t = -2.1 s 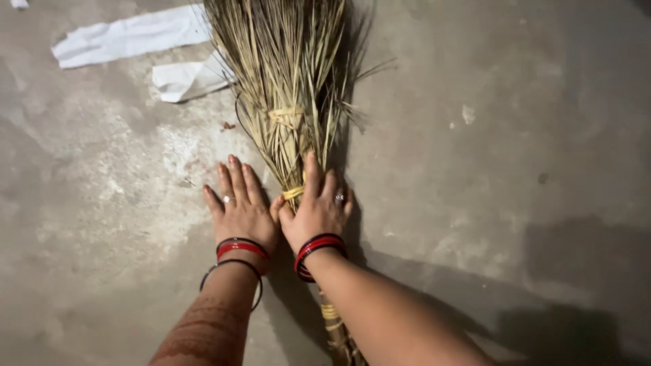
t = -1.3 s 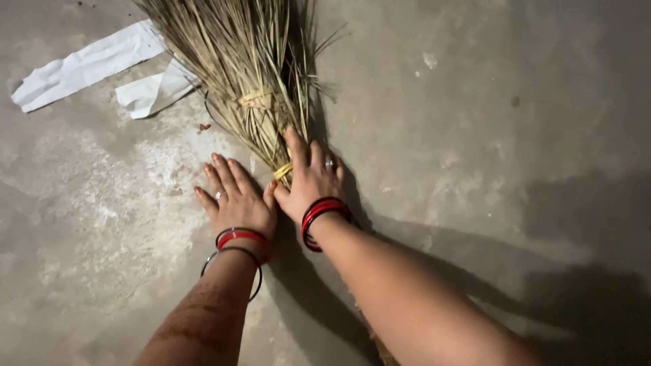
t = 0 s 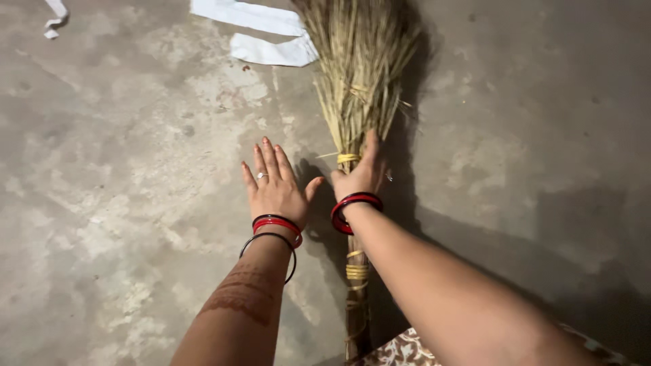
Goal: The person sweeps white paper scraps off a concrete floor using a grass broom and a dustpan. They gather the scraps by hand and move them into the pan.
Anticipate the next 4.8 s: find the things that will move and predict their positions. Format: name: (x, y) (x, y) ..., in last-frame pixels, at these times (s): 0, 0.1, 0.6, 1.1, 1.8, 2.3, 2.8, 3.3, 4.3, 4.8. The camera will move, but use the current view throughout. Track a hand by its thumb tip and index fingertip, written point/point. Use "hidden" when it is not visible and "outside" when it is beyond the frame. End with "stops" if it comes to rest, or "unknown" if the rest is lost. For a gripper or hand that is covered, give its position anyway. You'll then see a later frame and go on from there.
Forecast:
grass broom with yellow binding: (356, 98) (358, 102) (367, 116) (302, 128) (290, 140) (409, 162) (312, 177) (227, 173) (188, 143) (181, 142)
wide folded white paper strip: (270, 30) (270, 30) (270, 30) (195, 52) (162, 99) (333, 86) (205, 100) (75, 154) (47, 146) (30, 150)
left hand: (320, 177)/(273, 145) (319, 179)/(271, 145) (319, 187)/(272, 154) (277, 184)/(232, 158) (270, 197)/(221, 171) (309, 207)/(264, 177) (294, 209)/(246, 179) (236, 208)/(180, 182) (167, 184)/(108, 158) (150, 192)/(89, 167)
right hand: (335, 170)/(375, 129) (337, 175)/(378, 135) (339, 186)/(383, 149) (298, 207)/(327, 156) (291, 220)/(322, 171) (363, 226)/(416, 199) (306, 258)/(335, 205) (258, 252)/(266, 194) (230, 223)/(230, 157) (224, 225)/(224, 161)

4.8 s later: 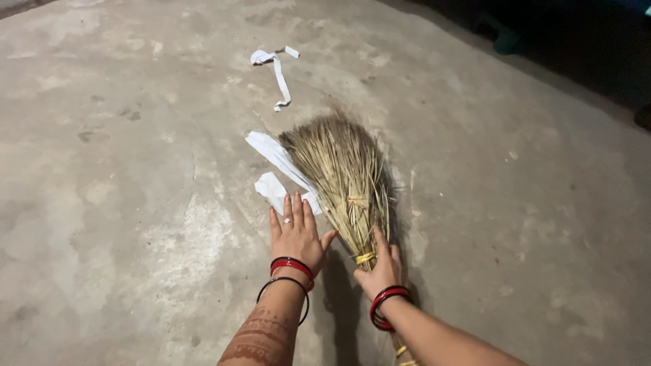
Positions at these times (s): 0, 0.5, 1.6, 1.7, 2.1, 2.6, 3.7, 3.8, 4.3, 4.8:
grass broom with yellow binding: (355, 203) (405, 206) (360, 214) (371, 219) (400, 217) (402, 217) (400, 218) (399, 217) (406, 214) (395, 214)
wide folded white paper strip: (284, 177) (308, 179) (291, 179) (300, 180) (316, 173) (313, 169) (305, 166) (305, 165) (318, 165) (307, 167)
left hand: (335, 230)/(302, 198) (341, 232)/(308, 202) (327, 235)/(296, 209) (333, 239)/(305, 214) (353, 220)/(331, 196) (351, 196)/(345, 177) (354, 194)/(346, 177) (355, 195)/(345, 180) (344, 192)/(320, 172) (350, 198)/(351, 185)
right hand: (359, 275)/(378, 227) (396, 281)/(430, 243) (369, 284)/(390, 235) (375, 284)/(399, 240) (403, 285)/(428, 244) (407, 280)/(426, 239) (409, 282)/(429, 240) (410, 283)/(428, 240) (410, 277)/(432, 239) (402, 276)/(422, 236)

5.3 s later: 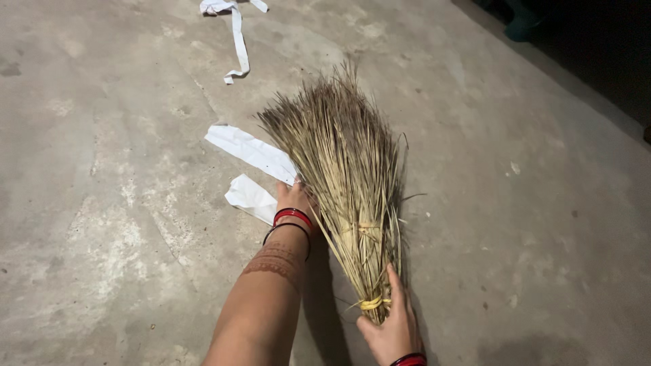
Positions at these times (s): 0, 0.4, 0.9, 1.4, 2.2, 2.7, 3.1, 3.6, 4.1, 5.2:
grass broom with yellow binding: (362, 232) (358, 225) (351, 227) (342, 226) (351, 231) (364, 235) (391, 253) (414, 275) (455, 298) (379, 306)
wide folded white paper strip: (258, 170) (249, 178) (242, 185) (209, 201) hidden hidden (169, 258) stops
left hand: (314, 206)/(313, 197) (307, 203)/(307, 190) (296, 203)/(289, 175) (283, 224)/(246, 187) unknown
right hand: (366, 316)/(394, 261) (362, 309)/(390, 253) (358, 307)/(385, 252) (352, 311)/(378, 256) (349, 327)/(382, 267) (355, 329)/(395, 275) (377, 347)/(424, 296) outside/(448, 325) outside/(478, 354) (357, 323)/(396, 272)

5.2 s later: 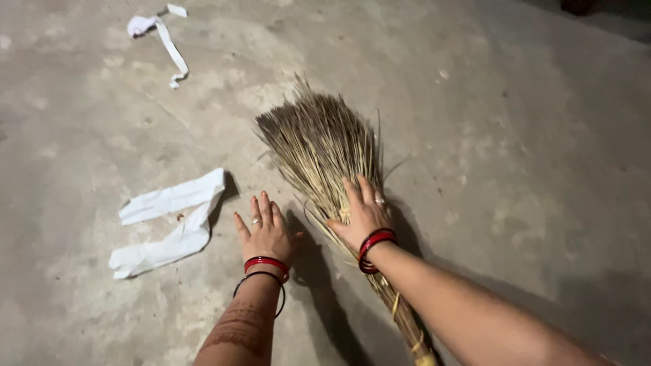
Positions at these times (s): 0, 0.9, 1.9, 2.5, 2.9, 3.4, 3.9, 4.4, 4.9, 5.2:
wide folded white paper strip: (178, 219) (178, 219) (109, 230) (122, 228) stops
left hand: (301, 232)/(270, 200) (272, 188)/(251, 167) (191, 218)/(177, 207) (255, 222)/(253, 211) (260, 209)/(259, 204) (217, 194)/(213, 197) (111, 193)/(105, 192) (201, 186)/(194, 182) (263, 192)/(251, 183) (272, 189)/(262, 180)
right hand: (329, 225)/(347, 179) (283, 184)/(272, 153) (280, 202)/(275, 177) (291, 209)/(284, 183) (292, 206)/(285, 184) (290, 205)/(285, 182) (289, 206)/(283, 181) (288, 205)/(281, 181) (290, 205)/(283, 181) (293, 201)/(285, 177)

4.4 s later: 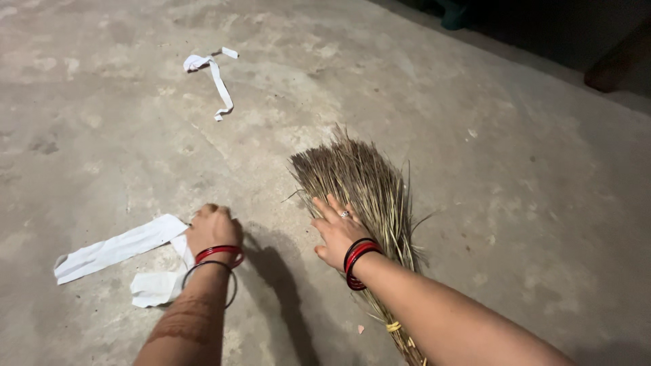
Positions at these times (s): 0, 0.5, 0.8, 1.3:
left hand: (234, 220)/(228, 215) (292, 232)/(281, 221) (301, 230)/(292, 220) (316, 234)/(313, 222)

